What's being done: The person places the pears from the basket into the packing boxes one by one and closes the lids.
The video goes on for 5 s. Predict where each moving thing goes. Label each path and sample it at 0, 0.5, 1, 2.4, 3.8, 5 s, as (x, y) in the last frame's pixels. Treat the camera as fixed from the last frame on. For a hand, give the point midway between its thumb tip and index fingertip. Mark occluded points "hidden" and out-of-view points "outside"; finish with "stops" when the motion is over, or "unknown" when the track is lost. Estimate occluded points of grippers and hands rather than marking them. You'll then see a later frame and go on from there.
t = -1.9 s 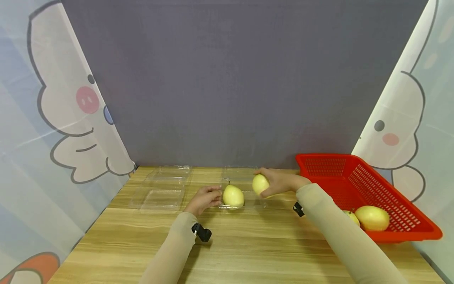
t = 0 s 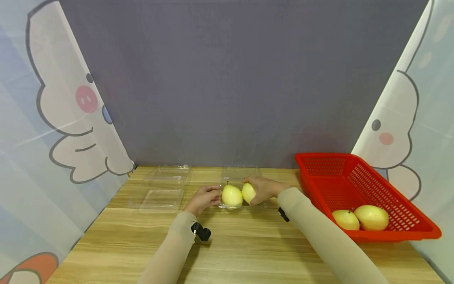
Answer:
right hand: (246, 196) (246, 197) (245, 198) (253, 176) (263, 177) (261, 178)

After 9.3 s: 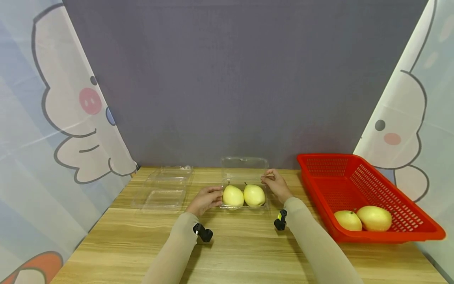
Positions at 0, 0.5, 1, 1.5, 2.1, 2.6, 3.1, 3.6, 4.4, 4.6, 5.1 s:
left hand: (222, 194) (222, 194) (222, 194) (222, 194) (222, 194) (221, 194) (221, 195) (220, 194) (218, 197) (218, 199) (220, 204)

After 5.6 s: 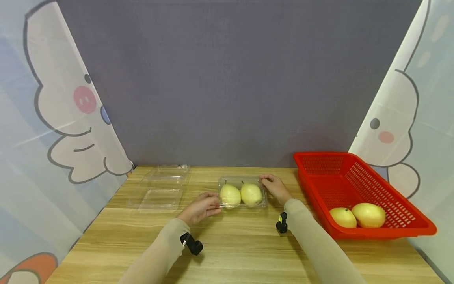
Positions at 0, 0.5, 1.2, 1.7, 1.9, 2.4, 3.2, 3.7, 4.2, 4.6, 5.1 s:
right hand: (262, 180) (262, 180) (265, 188) (267, 197) (266, 200) (265, 210) stops

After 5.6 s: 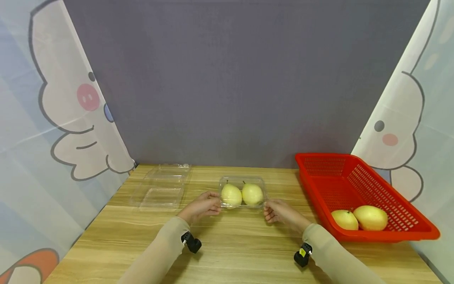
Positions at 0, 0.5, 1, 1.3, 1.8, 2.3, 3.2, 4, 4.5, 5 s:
clear plastic clamshell box: (242, 192) (242, 192) (242, 192) (242, 192) (242, 193) (242, 193) (242, 193) (244, 192) (249, 191) (253, 189)
yellow pear: (253, 194) (253, 194) (253, 194) (253, 194) (253, 194) (253, 194) (252, 194) (254, 193) (258, 192) (262, 190)
yellow pear: (231, 196) (231, 196) (231, 196) (231, 196) (231, 196) (231, 196) (231, 196) (234, 195) (239, 193) (243, 192)
left hand: (219, 203) (218, 195) (225, 192) stops
right hand: (265, 211) (265, 212) (265, 211) (265, 211) (267, 204) (266, 194) (254, 198) (257, 198) (262, 196) (266, 194)

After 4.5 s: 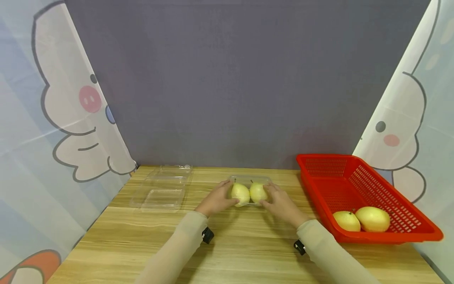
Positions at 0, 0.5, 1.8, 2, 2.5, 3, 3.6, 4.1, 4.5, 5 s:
clear plastic clamshell box: (250, 192) (254, 190) (262, 185) (264, 185) (266, 182) (267, 178) stops
yellow pear: (259, 193) (263, 191) (271, 186) (272, 185) (274, 183) (276, 179) (276, 176) stops
yellow pear: (240, 194) (244, 193) (253, 188) (254, 188) (257, 185) (259, 181) stops
left hand: (236, 191) (241, 190) (251, 185) (252, 184) (254, 181) (256, 178) stops
right hand: (263, 197) (267, 195) (277, 190) (278, 189) (280, 186) (281, 182) stops

